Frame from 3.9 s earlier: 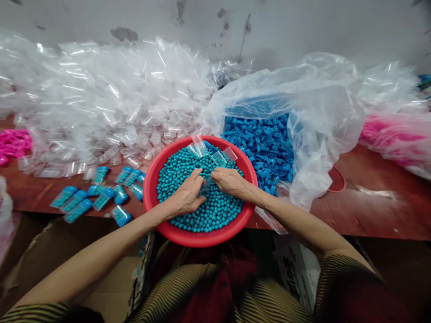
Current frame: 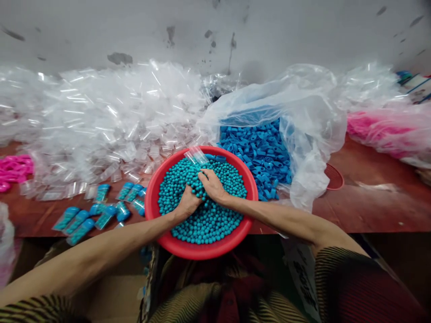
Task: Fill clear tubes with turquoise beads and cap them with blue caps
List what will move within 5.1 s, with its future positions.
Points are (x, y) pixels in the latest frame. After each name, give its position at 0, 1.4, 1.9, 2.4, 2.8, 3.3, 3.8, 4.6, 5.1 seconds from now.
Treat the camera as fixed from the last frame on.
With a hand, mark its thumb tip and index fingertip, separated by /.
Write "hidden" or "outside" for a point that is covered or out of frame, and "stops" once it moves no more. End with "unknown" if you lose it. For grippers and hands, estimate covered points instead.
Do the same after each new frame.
clear tube of turquoise beads: (197, 189) (196, 199) (200, 198) (202, 200) (199, 201) (199, 199) (200, 194) (202, 200) (202, 202)
blue cap: hidden hidden hidden hidden hidden (209, 175) (205, 186) (203, 194) (203, 194)
left hand: (210, 194)/(204, 179) (199, 205)/(192, 200) (199, 202)/(197, 197) (205, 202)/(202, 198) (205, 203)/(203, 200) (204, 201)/(203, 200) (203, 198)/(201, 195) (205, 202)/(204, 193) (209, 203)/(206, 185)
right hand: (200, 173)/(196, 172) (247, 165)/(246, 154) (246, 161)/(242, 156) (231, 159)/(228, 151) (231, 166)/(225, 165) (216, 182)/(218, 177) (210, 192)/(209, 187) (212, 192)/(213, 196) (210, 193)/(212, 198)

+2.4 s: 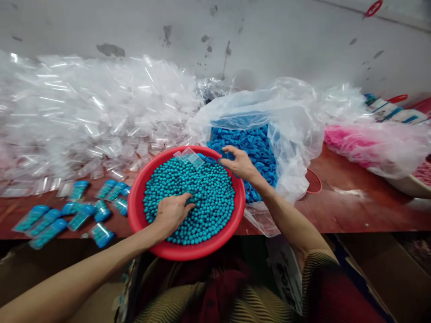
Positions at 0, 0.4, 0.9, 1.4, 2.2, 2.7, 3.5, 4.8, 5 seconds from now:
blue cap: hidden hidden (198, 175) (194, 186) (191, 192) (190, 193) (188, 194) stops
left hand: (192, 203)/(190, 198) (192, 204)/(191, 200) (191, 201)/(191, 200) (191, 197)/(189, 195) (192, 201)/(192, 192) (196, 202)/(194, 184) (193, 199)/(191, 189) (196, 198)/(195, 189) (198, 199)/(193, 193)
right hand: (220, 160)/(218, 151) (220, 166)/(214, 166) (205, 182)/(207, 178) (198, 191)/(197, 187) (200, 192)/(201, 195) (198, 193)/(200, 197) (200, 202)/(194, 198) (184, 222)/(188, 187) (187, 222)/(187, 190)

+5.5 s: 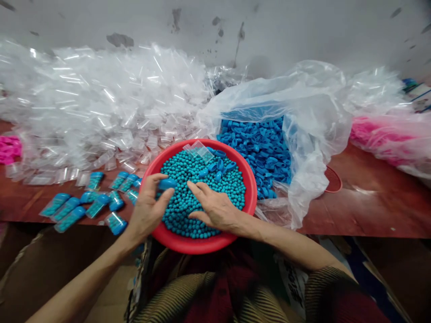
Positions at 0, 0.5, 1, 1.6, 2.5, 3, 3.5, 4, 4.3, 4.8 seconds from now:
clear tube of turquoise beads: (164, 190) (88, 217) hidden hidden hidden hidden hidden hidden hidden hidden
blue cap: (167, 184) (98, 215) hidden hidden hidden hidden hidden hidden hidden hidden
blue cap: hidden hidden hidden hidden hidden hidden (214, 183) (204, 189) stops
left hand: (172, 189)/(168, 179) (165, 186)/(167, 184) (200, 191)/(201, 183) (198, 191)/(195, 188) (201, 191)/(195, 189) (201, 193)/(195, 192) (202, 192)/(196, 192) (206, 193)/(203, 187) (207, 195)/(203, 182) (208, 194)/(205, 186)
right hand: (191, 213)/(188, 183) (212, 172)/(208, 174) (219, 175)/(218, 176) (208, 179)/(216, 177) (214, 194)/(210, 191) (216, 190)/(213, 186) (222, 186)/(217, 188) (210, 193)/(206, 195) (209, 193)/(209, 198) (209, 197)/(206, 201)

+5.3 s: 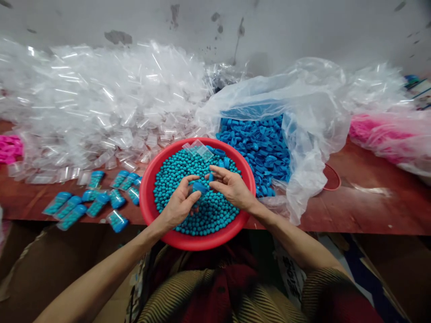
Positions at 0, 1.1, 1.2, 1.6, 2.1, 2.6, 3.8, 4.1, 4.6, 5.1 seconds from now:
clear tube of turquoise beads: (198, 192) (119, 191) (111, 193) (118, 205) stops
clear tube of turquoise beads: hidden (194, 184) (194, 184) (193, 184) (199, 186) (195, 181) (200, 188) stops
blue cap: (199, 187) (122, 185) (121, 188) (119, 198) stops
blue cap: hidden hidden hidden hidden (216, 174) (201, 177) (201, 182) (202, 187) (201, 185) (200, 182)
left hand: (204, 193)/(200, 181) (126, 189)/(122, 177) (123, 187)/(120, 177) (195, 188)/(195, 181) (200, 189)/(202, 183) (202, 185)/(199, 182) (208, 189)/(205, 176) (209, 191)/(207, 182) (208, 191)/(205, 180) (206, 189)/(203, 174)
right hand: (209, 184)/(204, 166) (218, 172)/(223, 168) (219, 169)/(224, 166) (220, 179)/(220, 177) (215, 184)/(216, 182) (207, 184)/(201, 176) (211, 186)/(206, 189) (210, 190)/(204, 193) (211, 183)/(208, 161) (196, 206)/(199, 174)

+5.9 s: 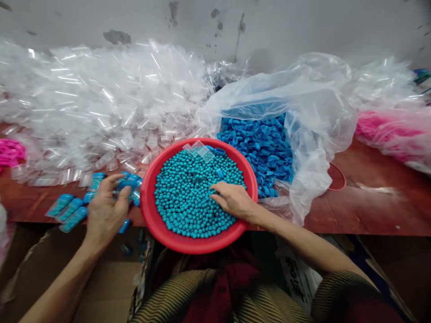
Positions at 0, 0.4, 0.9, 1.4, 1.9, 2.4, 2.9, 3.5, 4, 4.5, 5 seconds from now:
clear tube of turquoise beads: (123, 189) (130, 211) (130, 211) (130, 211) (130, 211) (130, 211) (130, 211) (130, 211) (130, 211) (130, 211) hidden
clear tube of turquoise beads: (198, 180) (191, 180) (197, 179) (197, 182) (199, 188) (201, 190) (201, 191) (201, 194) (201, 193) (199, 197) (130, 185)
blue cap: (126, 183) (127, 205) (127, 205) (127, 205) (127, 205) (127, 205) (127, 205) (127, 205) (127, 205) (127, 205) hidden
blue cap: hidden hidden (216, 180) (210, 173) (200, 181) (203, 184) (202, 186) (202, 189) (201, 185) (198, 189) (133, 178)
left hand: (132, 187)/(130, 174) (191, 182)/(191, 177) (199, 181)/(199, 179) (200, 183)/(200, 183) (206, 187)/(204, 177) (208, 190)/(203, 179) (207, 192)/(205, 177) (206, 193)/(203, 184) (207, 193)/(205, 176) (208, 190)/(205, 187) (138, 183)/(137, 172)
right hand: (211, 197)/(209, 190) (216, 178)/(221, 176) (216, 184)/(216, 180) (214, 174)/(210, 171) (212, 184)/(201, 183) (209, 184)/(206, 182) (209, 191)/(208, 199) (212, 186)/(208, 173) (196, 214)/(199, 177) (192, 214)/(194, 184) (217, 160)/(214, 153)

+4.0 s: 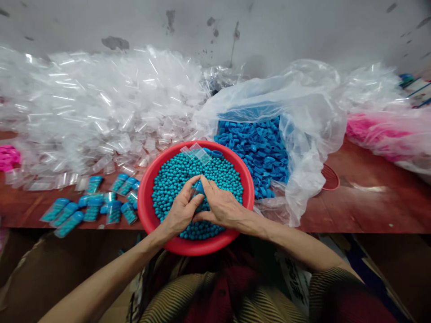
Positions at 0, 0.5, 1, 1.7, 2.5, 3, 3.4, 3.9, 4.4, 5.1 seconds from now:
clear tube of turquoise beads: (199, 195) (198, 198) (128, 187) (111, 212) stops
clear tube of turquoise beads: hidden hidden hidden (193, 176) (196, 174) (199, 178) (197, 186) (200, 187) (199, 191) (199, 192)
blue cap: (199, 187) (196, 190) (132, 181) (113, 207) stops
blue cap: hidden hidden hidden hidden (210, 167) (204, 172) (212, 184) (201, 182) (200, 184) (201, 187)
left hand: (205, 194)/(203, 178) (206, 191)/(203, 188) (137, 186)/(136, 175) (196, 180)/(195, 175) (199, 179)/(198, 178) (205, 182)/(203, 181) (203, 186)/(199, 182) (208, 187)/(206, 175) (207, 189)/(206, 180) (205, 193)/(204, 180)
right hand: (195, 216)/(197, 179) (190, 216)/(192, 186) (214, 162)/(212, 155) (220, 182)/(212, 182) (209, 175)/(208, 166) (206, 179)/(204, 172) (215, 185)/(208, 180) (208, 182)/(210, 187) (209, 189)/(208, 194) (210, 186)/(205, 170)

